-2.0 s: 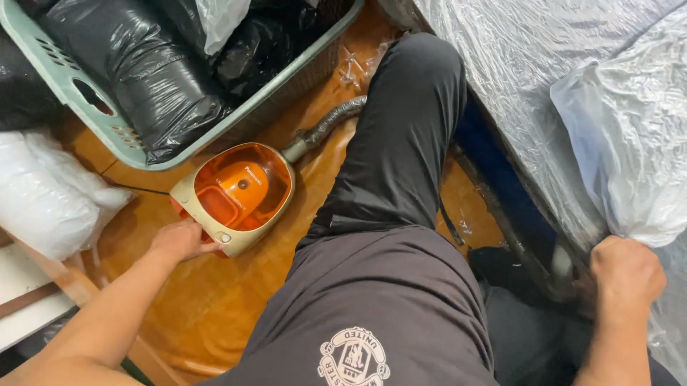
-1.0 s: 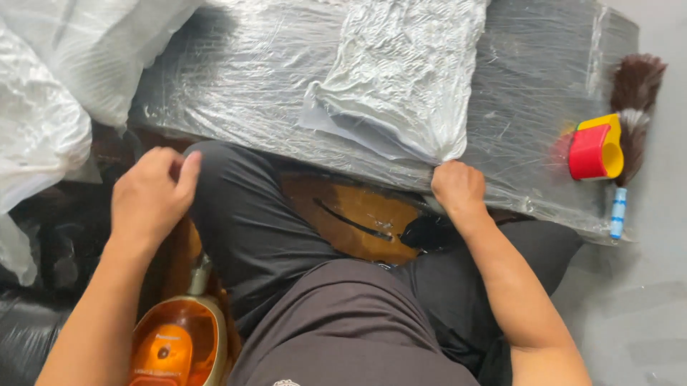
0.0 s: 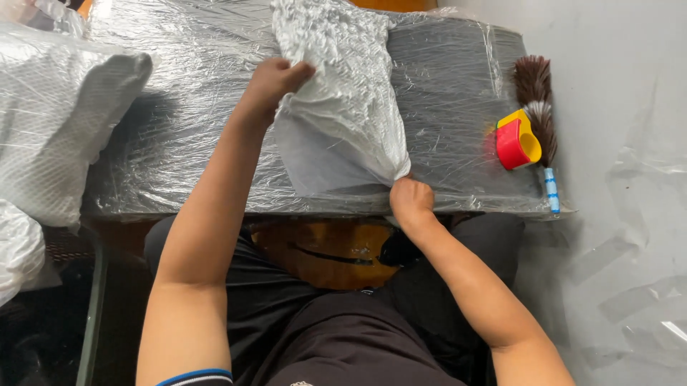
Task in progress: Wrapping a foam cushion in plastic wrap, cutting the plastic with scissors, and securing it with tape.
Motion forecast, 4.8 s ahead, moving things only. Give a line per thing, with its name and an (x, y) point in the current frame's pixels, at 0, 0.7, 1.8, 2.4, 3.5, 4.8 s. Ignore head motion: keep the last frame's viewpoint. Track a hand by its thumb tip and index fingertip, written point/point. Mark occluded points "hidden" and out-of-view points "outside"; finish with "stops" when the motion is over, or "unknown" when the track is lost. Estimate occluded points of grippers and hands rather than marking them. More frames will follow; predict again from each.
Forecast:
white cushion in clear plastic bag: (341, 86) (373, 94) (323, 95) (332, 119) (337, 110) (335, 110)
left hand: (312, 70)/(302, 84) (328, 114)/(312, 129) (391, 64)/(373, 45) (374, 138)/(359, 103) (385, 211)/(381, 206) (389, 207)/(387, 205)
right hand: (405, 189)/(404, 199) (339, 186)/(345, 197) (365, 159)/(354, 178) (381, 207)/(390, 215) (386, 212)/(392, 212) (389, 219)/(396, 214)

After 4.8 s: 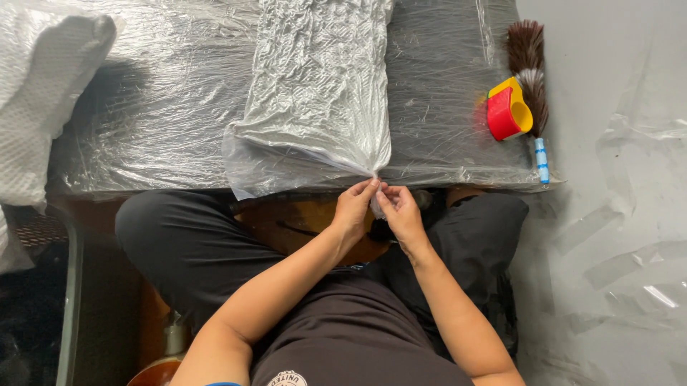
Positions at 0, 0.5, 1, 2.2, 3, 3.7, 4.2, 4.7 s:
white cushion in clear plastic bag: (320, 77) (320, 80) (323, 73) (324, 68) (323, 58) (321, 58) (313, 96) (311, 104)
left hand: (378, 180)/(377, 179) (376, 182)/(373, 181) (378, 185)/(372, 183) (372, 181)/(374, 186) (371, 185)/(374, 188) (372, 184)/(376, 189) (369, 186)/(375, 191) (366, 188)/(371, 192)
right hand: (378, 192)/(385, 187) (377, 196)/(380, 201) (367, 213)/(371, 200) (479, 168)/(478, 163) unknown

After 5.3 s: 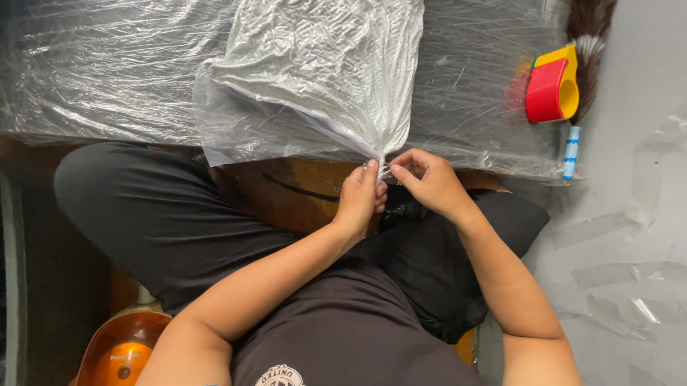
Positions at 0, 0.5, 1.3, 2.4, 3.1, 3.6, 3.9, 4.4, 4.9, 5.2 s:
white cushion in clear plastic bag: (322, 51) (317, 70) (313, 69) (320, 71) (314, 81) (311, 86) (312, 85) (313, 80) (308, 84) (311, 87)
strip of clear tape: (388, 169) (377, 187) (356, 187) hidden (409, 179) (399, 196) (405, 191) (390, 194) (393, 196) (376, 191)
left hand: (373, 161)/(379, 177) (363, 178)/(371, 193) (359, 186)/(369, 198) (358, 197)/(365, 199) (365, 200)/(373, 200) (360, 198)/(369, 203) (357, 198)/(366, 202) (356, 199)/(366, 202) (356, 199)/(367, 203) (361, 198)/(371, 205)
right hand: (393, 170)/(393, 166) (386, 187)/(377, 184) (344, 182)/(340, 173) (326, 196)/(326, 193) (425, 174)/(420, 168) (405, 194)/(392, 184) (457, 204)/(442, 199) (410, 183)/(421, 198) (415, 199)/(412, 191) (372, 194)/(369, 187)

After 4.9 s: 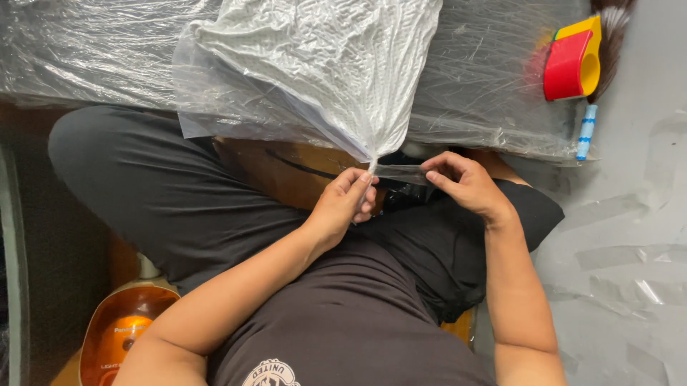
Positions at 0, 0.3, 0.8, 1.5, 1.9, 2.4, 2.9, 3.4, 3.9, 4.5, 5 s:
strip of clear tape: (403, 173) (384, 168) (330, 177) (320, 185) (338, 178) (354, 175) (412, 173) (411, 178) (410, 179) (410, 180) (415, 183)
left hand: (366, 174)/(377, 179) (372, 173)/(381, 181) (372, 176)/(377, 174) (341, 177)/(336, 171) (377, 173)/(379, 169) (374, 179)/(375, 165) (377, 175)/(382, 175) (381, 160)/(381, 179) (382, 162)/(379, 175) (385, 162)/(381, 180) (376, 164)/(374, 179)
right hand: (426, 176)/(423, 168) (379, 171)/(377, 165) (311, 179)/(283, 168) (318, 202)/(323, 150) (352, 185)/(350, 176) (344, 178)/(348, 176) (432, 170)/(429, 168) (433, 177)/(428, 171) (436, 178)/(429, 174) (437, 181)/(430, 176) (542, 225)/(532, 214)

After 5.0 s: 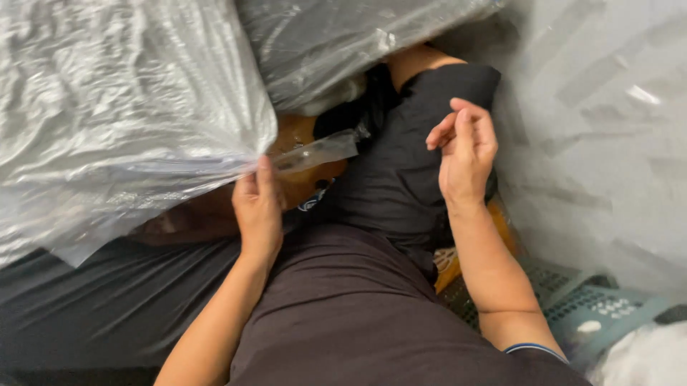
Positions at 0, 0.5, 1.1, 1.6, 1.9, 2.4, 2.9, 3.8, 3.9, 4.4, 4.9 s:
white cushion in clear plastic bag: (118, 91) (239, 107) (144, 87) (118, 101) (115, 107) (106, 104) stops
strip of clear tape: (317, 151) (317, 150) (312, 142) (308, 145) (307, 153) (302, 157) (305, 153) (294, 156) (295, 157) (286, 157) (283, 157)
beige-handled scissors: hidden (451, 256) (469, 248) (484, 241) (494, 237) (556, 151) (385, 222) (317, 200) (317, 197) (321, 190) (319, 190)
right hand: (469, 112)/(456, 104) (508, 217)/(508, 221) (438, 236)/(440, 236) (450, 259)/(467, 256) (480, 238)/(498, 241) (535, 154)/(545, 142) (414, 245)/(371, 211) (343, 220)/(313, 209) (338, 217)/(312, 205) (329, 214)/(316, 200) (333, 210)/(314, 205)

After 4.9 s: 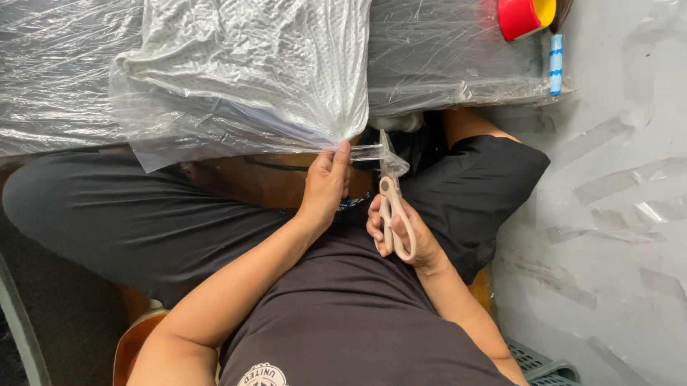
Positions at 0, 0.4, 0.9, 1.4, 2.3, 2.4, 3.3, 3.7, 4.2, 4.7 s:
beige-handled scissors: (390, 191) (384, 198) (375, 189) (404, 190) hidden hidden hidden hidden hidden hidden
left hand: (345, 143)/(351, 164) (342, 145)/(354, 139) (345, 147)/(355, 156) (347, 146)/(358, 156) (345, 143)/(351, 167) (346, 143)/(351, 165) (347, 145)/(350, 163) (346, 144)/(350, 158) stops
right hand: (397, 212)/(372, 205) (415, 218)/(368, 211) (412, 207)/(356, 203) (419, 212)/(389, 200) (469, 287)/(480, 294) (477, 292)/(487, 299) (372, 152)/(366, 146) (371, 156)/(369, 148) (376, 153)/(373, 147) (371, 146)/(368, 146)

